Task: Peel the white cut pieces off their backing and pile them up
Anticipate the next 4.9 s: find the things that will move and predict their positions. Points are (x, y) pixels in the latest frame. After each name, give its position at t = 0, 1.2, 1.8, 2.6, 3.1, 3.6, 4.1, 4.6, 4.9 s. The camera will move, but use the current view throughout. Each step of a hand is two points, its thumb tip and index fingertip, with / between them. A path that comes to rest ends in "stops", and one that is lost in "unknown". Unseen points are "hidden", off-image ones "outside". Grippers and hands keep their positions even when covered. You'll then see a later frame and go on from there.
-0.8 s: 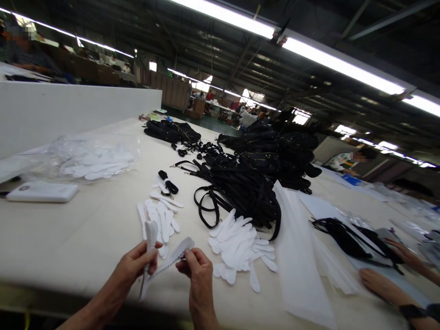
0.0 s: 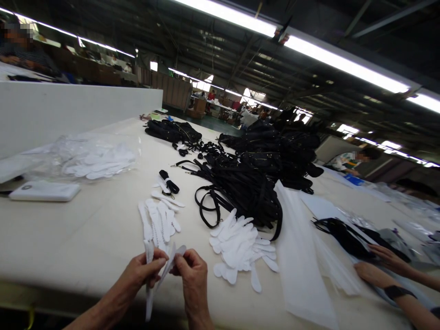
stack of white cut pieces: (149, 275) (144, 279) (111, 255) (121, 276) (143, 287) (140, 249) (141, 279) (153, 283) (148, 275)
white cut piece: (167, 266) (159, 265) (228, 256) hidden hidden hidden hidden hidden hidden
white cut piece: hidden hidden (122, 242) (234, 250) hidden hidden hidden hidden hidden
left hand: (167, 258)/(165, 261) (164, 258)/(158, 272) (129, 228)/(133, 232) (139, 242)/(143, 246) (170, 266)/(161, 279) (146, 237)/(149, 242) (159, 254)/(161, 267) (160, 269)/(166, 272) (158, 255)/(162, 256)
right hand: (176, 254)/(175, 260) (201, 246)/(197, 237) (243, 237)/(241, 235) (239, 228)/(238, 229) (162, 256)/(157, 254) (211, 235)/(209, 240) (206, 240)/(204, 231) (169, 253)/(172, 261) (173, 251)/(172, 257)

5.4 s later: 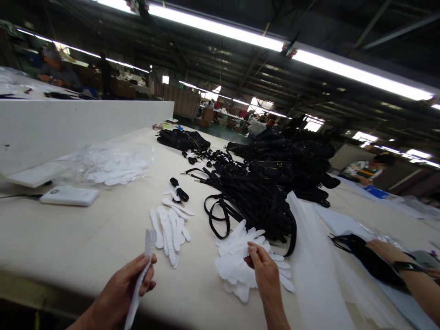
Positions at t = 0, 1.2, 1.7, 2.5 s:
stack of white cut pieces: (141, 278) (161, 276) (154, 289) (144, 281)
white cut piece: hidden (179, 268) (238, 262) hidden
left hand: (151, 254)/(155, 261) (165, 259)/(170, 260) (163, 268)/(167, 278) (156, 257)/(160, 267)
right hand: (249, 247)/(248, 243) (191, 256)/(193, 269) (250, 247)/(253, 238) (233, 246)/(232, 255)

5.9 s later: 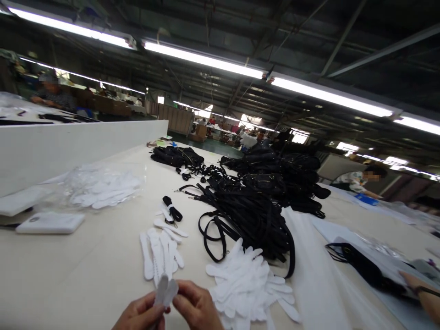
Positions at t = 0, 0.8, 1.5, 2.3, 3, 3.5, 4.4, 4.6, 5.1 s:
stack of white cut pieces: hidden (131, 297) outside outside outside (146, 316) (137, 318) outside outside
white cut piece: (169, 295) (207, 293) hidden hidden hidden hidden hidden hidden hidden
white cut piece: hidden hidden hidden hidden (164, 317) (175, 309) hidden hidden hidden
white cut piece: hidden hidden hidden hidden hidden hidden (208, 301) (243, 291) hidden
right hand: (178, 292)/(173, 285) (225, 269)/(225, 278) (168, 299)/(164, 307) (204, 281)/(203, 267) (166, 295)/(172, 309) (186, 280)/(182, 294) (212, 265)/(210, 267) (238, 259)/(242, 248) (162, 305)/(159, 317)

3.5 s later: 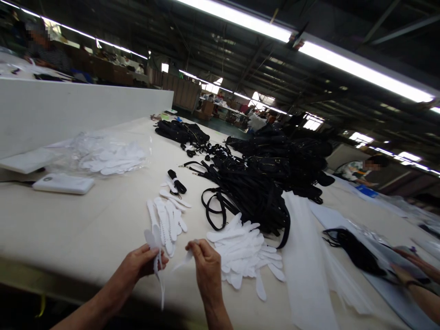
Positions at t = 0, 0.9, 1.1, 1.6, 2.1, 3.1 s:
stack of white cut pieces: (158, 264) (150, 265) (148, 278) (149, 291) hidden hidden
white cut piece: hidden (212, 259) (243, 254) hidden hidden hidden
white cut piece: hidden hidden hidden (164, 272) (204, 264) hidden
left hand: (161, 248)/(163, 255) (152, 245)/(158, 251) (153, 251)/(157, 260) (166, 264)/(164, 276) unknown
right hand: (193, 241)/(189, 251) (218, 231)/(215, 232) (241, 229)/(245, 221) (172, 258)/(169, 266) (219, 255)/(216, 251) (237, 229)/(236, 222)

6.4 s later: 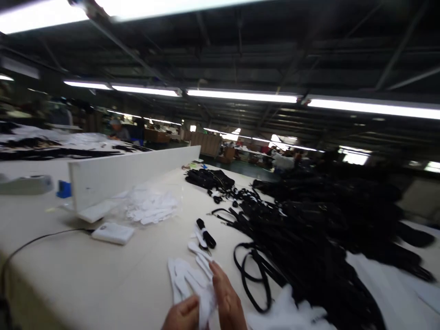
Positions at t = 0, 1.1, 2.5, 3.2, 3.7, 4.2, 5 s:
stack of white cut pieces: (203, 307) outside outside outside outside outside outside
left hand: (207, 294)/(207, 315) (207, 311)/(204, 310) outside outside outside outside outside
right hand: (225, 276)/(219, 262) (223, 304)/(225, 317) outside outside/(263, 320) outside outside outside

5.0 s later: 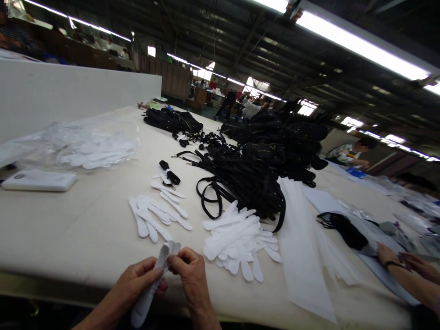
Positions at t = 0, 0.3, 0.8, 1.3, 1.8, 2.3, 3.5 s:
stack of white cut pieces: (151, 284) (146, 264) (150, 279) (152, 286) (143, 274) (154, 290) (139, 266)
white cut piece: (168, 258) (173, 265) (220, 244) hidden hidden hidden hidden
white cut piece: hidden hidden hidden (169, 260) (223, 241) hidden hidden
left hand: (165, 266)/(168, 269) (157, 250)/(156, 253) (161, 261)/(162, 268) (165, 267)/(169, 271) (152, 254)/(156, 261) (167, 276)/(167, 284) (152, 247)/(152, 256)
right hand: (169, 256)/(173, 264) (189, 243)/(190, 256) (226, 233)/(227, 222) (171, 256)/(172, 262) (235, 227)/(235, 227) (170, 264)/(162, 263) (186, 248)/(185, 255)

